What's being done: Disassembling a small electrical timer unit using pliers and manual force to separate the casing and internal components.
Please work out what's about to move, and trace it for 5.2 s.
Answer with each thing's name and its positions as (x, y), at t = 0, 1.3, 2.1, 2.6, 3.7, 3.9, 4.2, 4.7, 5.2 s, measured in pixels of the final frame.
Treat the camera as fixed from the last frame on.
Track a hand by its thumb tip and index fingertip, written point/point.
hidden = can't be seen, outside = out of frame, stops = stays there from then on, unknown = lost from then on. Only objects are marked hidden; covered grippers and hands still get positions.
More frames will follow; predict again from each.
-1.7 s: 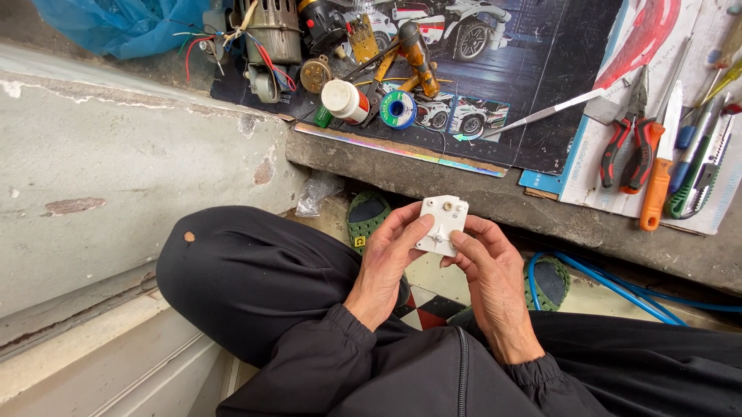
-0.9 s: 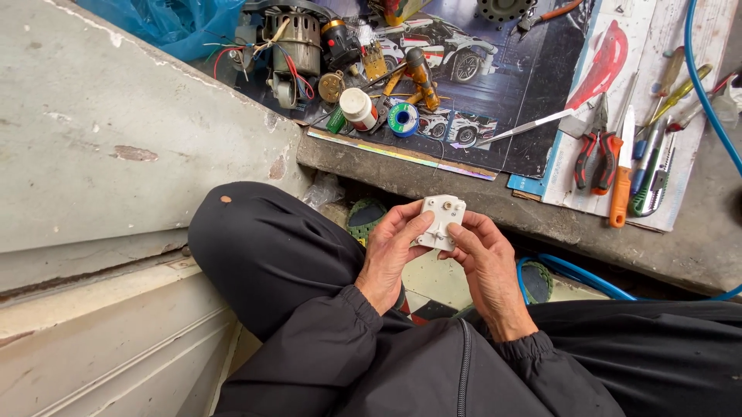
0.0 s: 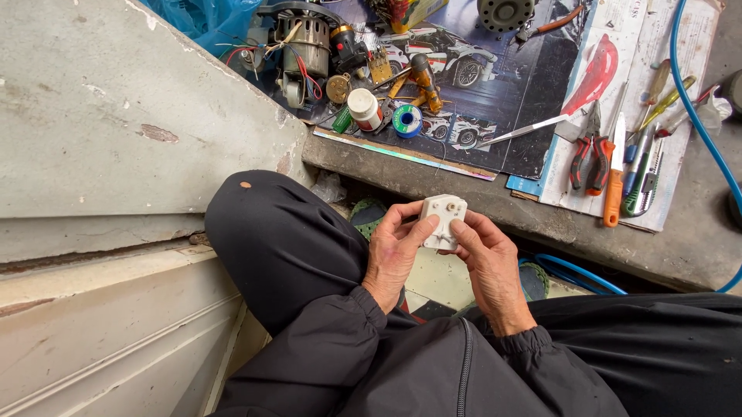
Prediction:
left hand: (439, 222)/(430, 209) (431, 213)/(420, 200) (429, 210)/(427, 189) (438, 214)/(435, 209) (442, 212)/(439, 198) (443, 212)/(444, 198) (458, 233)/(458, 210) (463, 247)/(458, 215) (480, 264)/(468, 201)
right hand: (457, 226)/(454, 214) (455, 229)/(453, 206) (458, 231)/(468, 204) (468, 226)/(472, 203) (451, 234)/(466, 207) (474, 226)/(467, 213) (470, 240)/(469, 215) (470, 256)/(465, 227) (483, 255)/(478, 217)

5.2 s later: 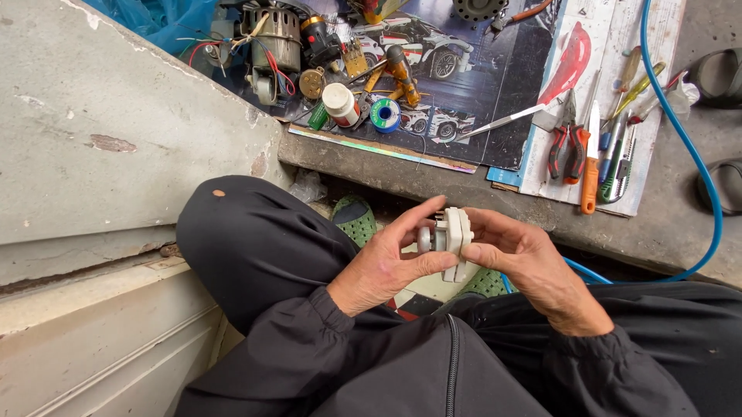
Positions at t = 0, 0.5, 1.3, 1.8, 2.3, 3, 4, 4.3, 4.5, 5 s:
left hand: (457, 265)/(443, 200) (461, 262)/(457, 198) (454, 222)/(444, 154) (451, 238)/(432, 177) (456, 237)/(430, 179) (443, 238)/(413, 189) (435, 238)/(410, 189) (434, 242)/(419, 192) (437, 256)/(426, 206) (442, 274)/(446, 229)
right hand: (459, 254)/(453, 215) (468, 264)/(465, 206) (466, 205)/(455, 214) (475, 205)/(455, 219) (477, 208)/(458, 214) (474, 211)/(451, 212) (469, 217)/(447, 216) (474, 218)/(456, 205) (478, 229)/(460, 203) (481, 241)/(462, 218)

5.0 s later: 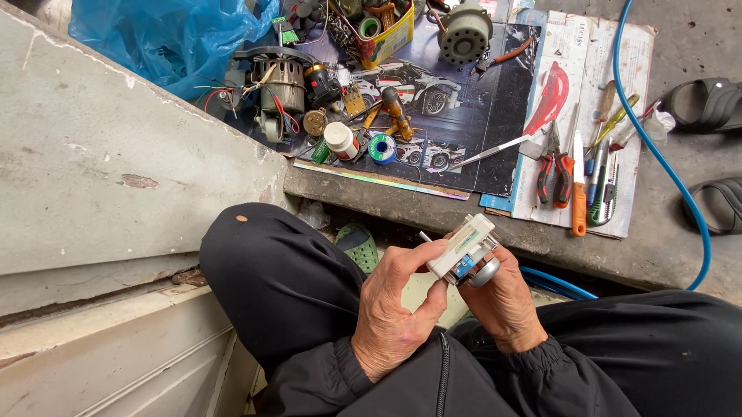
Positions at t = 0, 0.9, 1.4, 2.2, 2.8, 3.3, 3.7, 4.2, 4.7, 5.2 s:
left hand: (440, 289)/(440, 245) (418, 242)/(436, 238) (422, 242)/(443, 243) (417, 233)/(440, 234) (444, 273)/(437, 233) (441, 256)/(440, 231) (441, 255)/(437, 237) (444, 257)/(438, 237) (446, 257)/(445, 226) (442, 251)/(451, 237)
right hand: (477, 257)/(460, 235) (498, 222)/(487, 207) (472, 231)/(466, 191) (461, 259)/(475, 230) (461, 265)/(469, 233) (456, 257)/(466, 231) (452, 256)/(462, 235) (453, 258)/(461, 237) (458, 255)/(467, 234) (451, 257)/(459, 233)

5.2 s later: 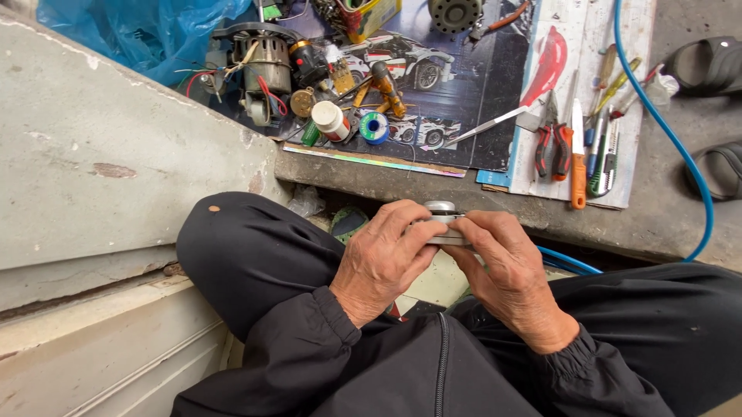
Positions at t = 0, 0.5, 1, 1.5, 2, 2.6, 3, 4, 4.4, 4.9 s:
red and black needle-nose pliers: (553, 133) (553, 133) (553, 133) (553, 133) (553, 133) (553, 133) (553, 133) (553, 133) (563, 124) (566, 177)
left hand: (434, 239)/(443, 224) (449, 223)/(445, 201) (464, 207)/(455, 192) (457, 202)/(449, 187) (460, 185)/(445, 170) (468, 172)/(451, 155) (469, 170)/(457, 147) (444, 159)/(431, 132) (437, 153)/(423, 132) (452, 142)/(452, 119)
right hand: (444, 244)/(451, 220) (451, 216)/(452, 204) (500, 170)/(502, 166) (469, 197)/(472, 185) (499, 185)/(502, 177) (482, 182)/(490, 185) (484, 177)/(476, 200) (536, 154)/(535, 156) (559, 142)/(576, 145) (552, 193)/(527, 214)

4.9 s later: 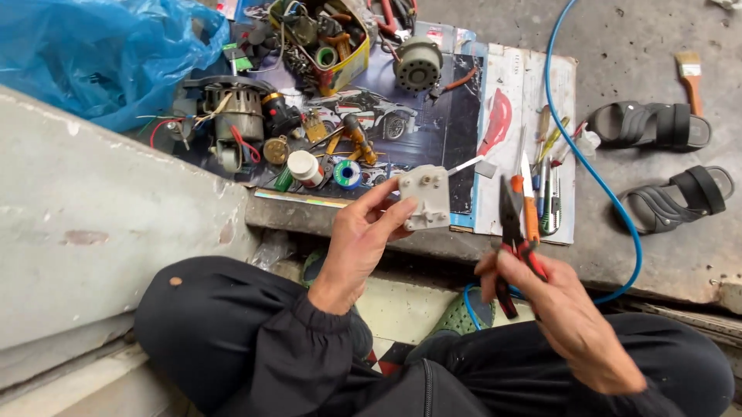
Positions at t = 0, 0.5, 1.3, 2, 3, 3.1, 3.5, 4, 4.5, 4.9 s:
red and black needle-nose pliers: (515, 243) (492, 307) (464, 289) hidden (499, 244) stops
left hand: (409, 206)/(407, 178) (432, 252)/(437, 211) (442, 237)/(442, 206) (424, 235)/(407, 194) (446, 293)/(454, 250) (445, 292)/(459, 253) (444, 289)/(462, 260) (443, 284)/(457, 254) (436, 255)/(421, 218) (424, 264)/(419, 229)
right hand: (502, 256)/(480, 274) (495, 327)/(507, 357) (456, 298)/(431, 306) (481, 226)/(449, 257) (465, 305)/(448, 331) (463, 302)/(448, 327) (457, 297)/(443, 319) (454, 290)/(437, 302) (456, 263)/(461, 265) (449, 279)/(456, 286)

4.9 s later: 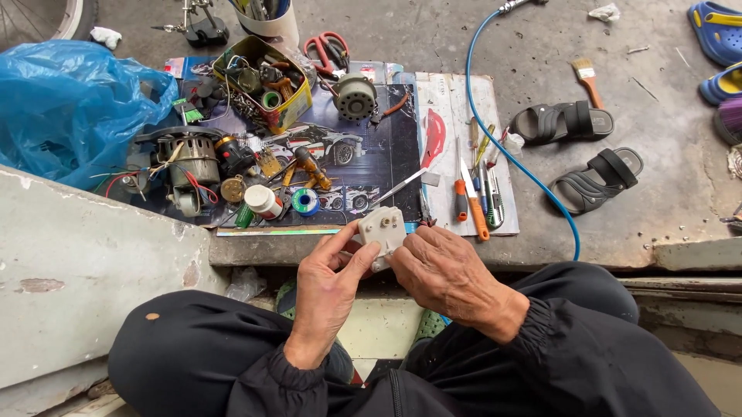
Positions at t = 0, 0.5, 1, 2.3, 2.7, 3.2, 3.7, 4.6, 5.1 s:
red and black needle-nose pliers: (425, 217) (425, 217) (426, 220) (428, 284) (429, 290) (397, 280) (398, 296) (397, 211) (397, 211)
left hand: (375, 253)/(366, 224) (374, 255)/(359, 228) (343, 233)/(329, 214) (369, 249)/(370, 215) (374, 251)/(375, 220) (363, 240)/(360, 213) (352, 235)/(349, 209) (377, 247)/(363, 221) (380, 248)/(368, 224)
right hand: (396, 259)/(402, 263) (390, 251)/(399, 265) (419, 226)/(438, 219) (444, 297)/(438, 319) (438, 306)/(434, 319) (402, 292)/(386, 292) (409, 308)/(384, 307) (384, 224)/(392, 213) (395, 228)/(388, 221)

